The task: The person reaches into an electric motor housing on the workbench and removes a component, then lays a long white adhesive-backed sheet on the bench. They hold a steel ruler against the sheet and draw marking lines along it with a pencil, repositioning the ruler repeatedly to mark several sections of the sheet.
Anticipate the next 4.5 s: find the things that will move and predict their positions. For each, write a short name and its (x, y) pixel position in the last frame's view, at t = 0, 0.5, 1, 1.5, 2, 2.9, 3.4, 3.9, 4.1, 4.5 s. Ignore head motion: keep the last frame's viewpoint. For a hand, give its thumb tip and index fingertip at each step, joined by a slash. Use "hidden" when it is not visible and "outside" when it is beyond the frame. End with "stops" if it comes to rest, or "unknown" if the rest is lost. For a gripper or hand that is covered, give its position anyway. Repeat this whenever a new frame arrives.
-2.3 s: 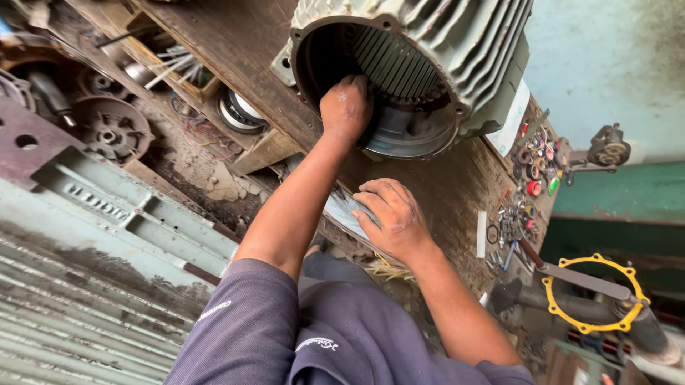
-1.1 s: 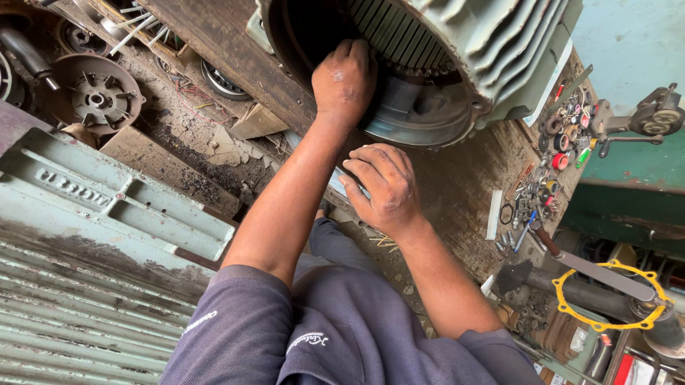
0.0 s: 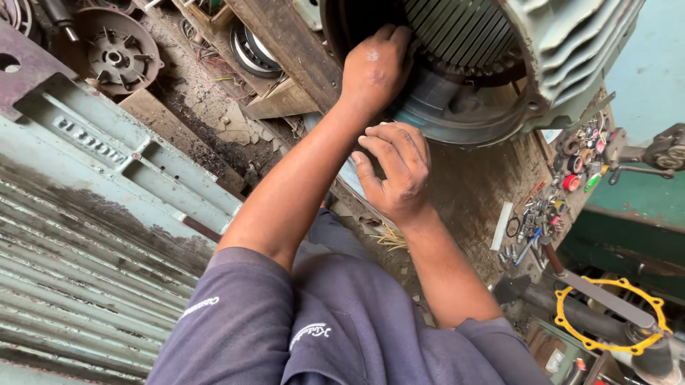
finned grey-green motor housing: (471, 51) (471, 51) (471, 51) (471, 51) (471, 51) (471, 51) (471, 51) outside outside outside
left hand: (410, 54)/(403, 44) (417, 54)/(407, 49) (415, 59)/(410, 51) (413, 62)/(408, 52) (412, 57)/(401, 42) (418, 46)/(406, 44) (412, 43)/(399, 35) outside outside outside
right hand: (359, 153)/(365, 142) (359, 169)/(364, 161) (373, 162)/(378, 154) (379, 169)/(383, 161) (389, 180)/(394, 172) (407, 191)/(413, 183) (377, 159)/(384, 149) (495, 133)/(571, 117) (449, 82)/(558, 70) (457, 84)/(534, 63)

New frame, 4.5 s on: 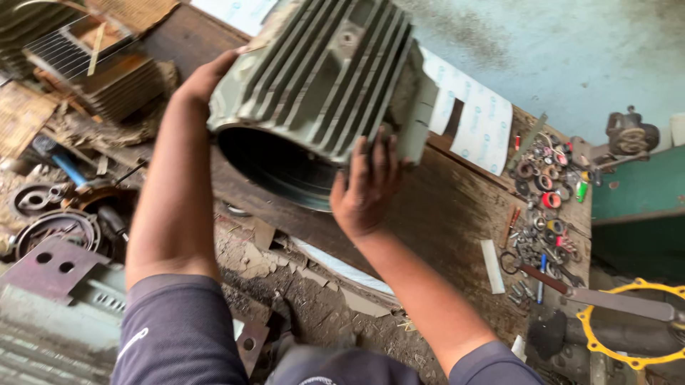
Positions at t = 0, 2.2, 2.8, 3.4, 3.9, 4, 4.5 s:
finned grey-green motor housing: (321, 96) (386, 209) (386, 209) (386, 209) (386, 209) (386, 209) (393, 168)
left hand: (239, 44)/(258, 54) (349, 217)/(341, 211) (359, 212)/(352, 193) (370, 214)/(356, 188) (343, 235)/(287, 213) (355, 225)/(282, 202) (361, 205)/(286, 182)
right hand: (342, 167)/(365, 138) (474, 255)/(482, 245) (352, 306)/(358, 301) (363, 315)/(369, 312) (510, 193)/(513, 193) (525, 123)/(526, 115) (489, 89)/(466, 86)

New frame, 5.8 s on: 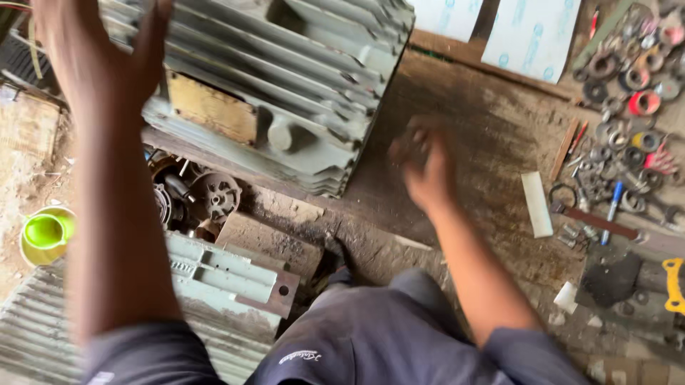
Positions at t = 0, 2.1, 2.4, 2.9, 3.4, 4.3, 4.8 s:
finned grey-green motor housing: (262, 86) (288, 94) (318, 113) (384, 137) stops
left hand: (152, 16)/outside (285, 185)/(193, 131) (218, 177)/(187, 122) (245, 180)/(231, 180) (338, 170)/(332, 153) (358, 152)/(343, 149) (338, 163)/(327, 160)
right hand: (395, 142)/(410, 123) (396, 7)/(386, 25) (455, 118)/(438, 128) (376, 303)/(379, 270) (328, 272)/(329, 254) (331, 281)/(337, 265) (344, 283)/(346, 265)

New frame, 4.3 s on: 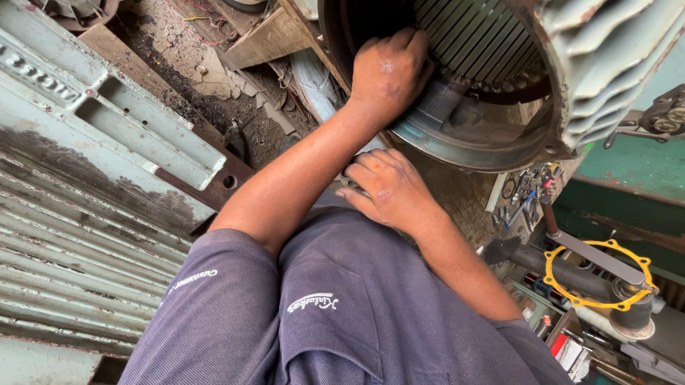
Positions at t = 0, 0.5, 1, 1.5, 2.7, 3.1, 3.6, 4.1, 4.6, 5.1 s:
left hand: (427, 62)/(417, 48) (407, 61)/(396, 50) (413, 61)/(407, 46) (413, 82)/(411, 44) (544, 337)/(526, 328) (545, 313)/(523, 317) (532, 254)/(522, 250) (548, 196)/(539, 191) (669, 146)/(658, 135) outside
right hand: (340, 195)/(352, 179) (351, 202)/(359, 183) (349, 197)/(356, 177) (348, 193)/(355, 174) (506, 339)/(533, 335) (494, 318)/(523, 315) (530, 273)/(549, 267) (571, 196)/(577, 189) outside outside

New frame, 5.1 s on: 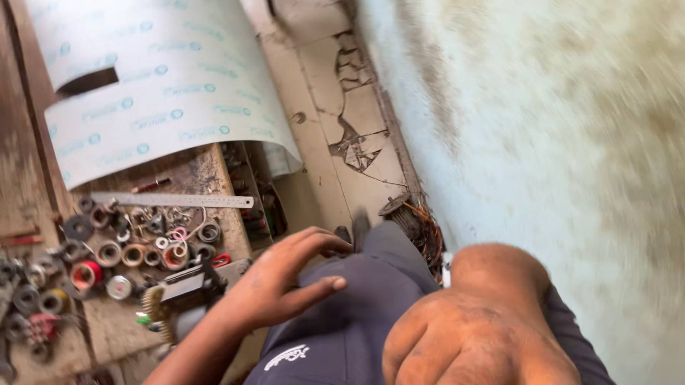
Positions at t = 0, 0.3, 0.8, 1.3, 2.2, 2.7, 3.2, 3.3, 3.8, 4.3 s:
steel ruler: (171, 200) (171, 200) (179, 204) (189, 205) (133, 12) outside outside outside outside outside
left hand: (344, 283)/(347, 248) (323, 188)/(302, 168) (262, 200)/(277, 212) (260, 206)/(266, 199) (120, 10)/(125, 20) outside outside outside outside outside
right hand: outside (468, 100)/(418, 102) (284, 115)/(277, 112) (247, 76)/(240, 81) outside outside outside outside outside outside

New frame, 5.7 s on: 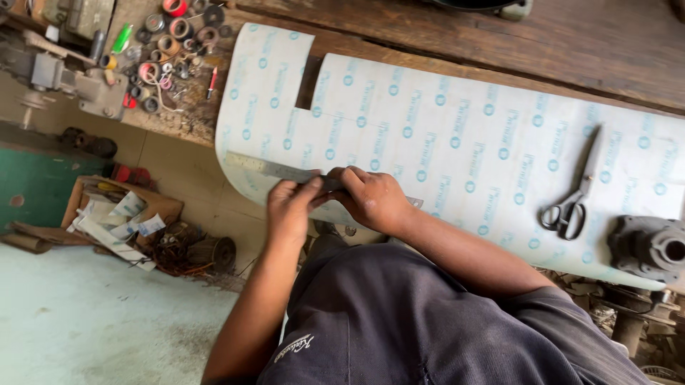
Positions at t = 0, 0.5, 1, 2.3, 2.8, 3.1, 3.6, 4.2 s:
steel ruler: (324, 182) (303, 165) (261, 155) (344, 158) (354, 141) (351, 140) (345, 138) (331, 125)
left hand: (311, 179)/(310, 177) (176, 171)/(186, 173) (251, 161)/(265, 162) (234, 179)/(226, 178) (259, 277)/(254, 276) (274, 309)/(272, 308) (262, 239)/(262, 231) (307, 127)/(312, 99)
right hand: (336, 196)/(335, 174) (308, 182)/(313, 160) (255, 168)/(258, 147) (338, 180)/(346, 154) (350, 186)/(354, 162) (337, 186)/(351, 170) (337, 184)/(346, 162) (319, 168)/(328, 153)

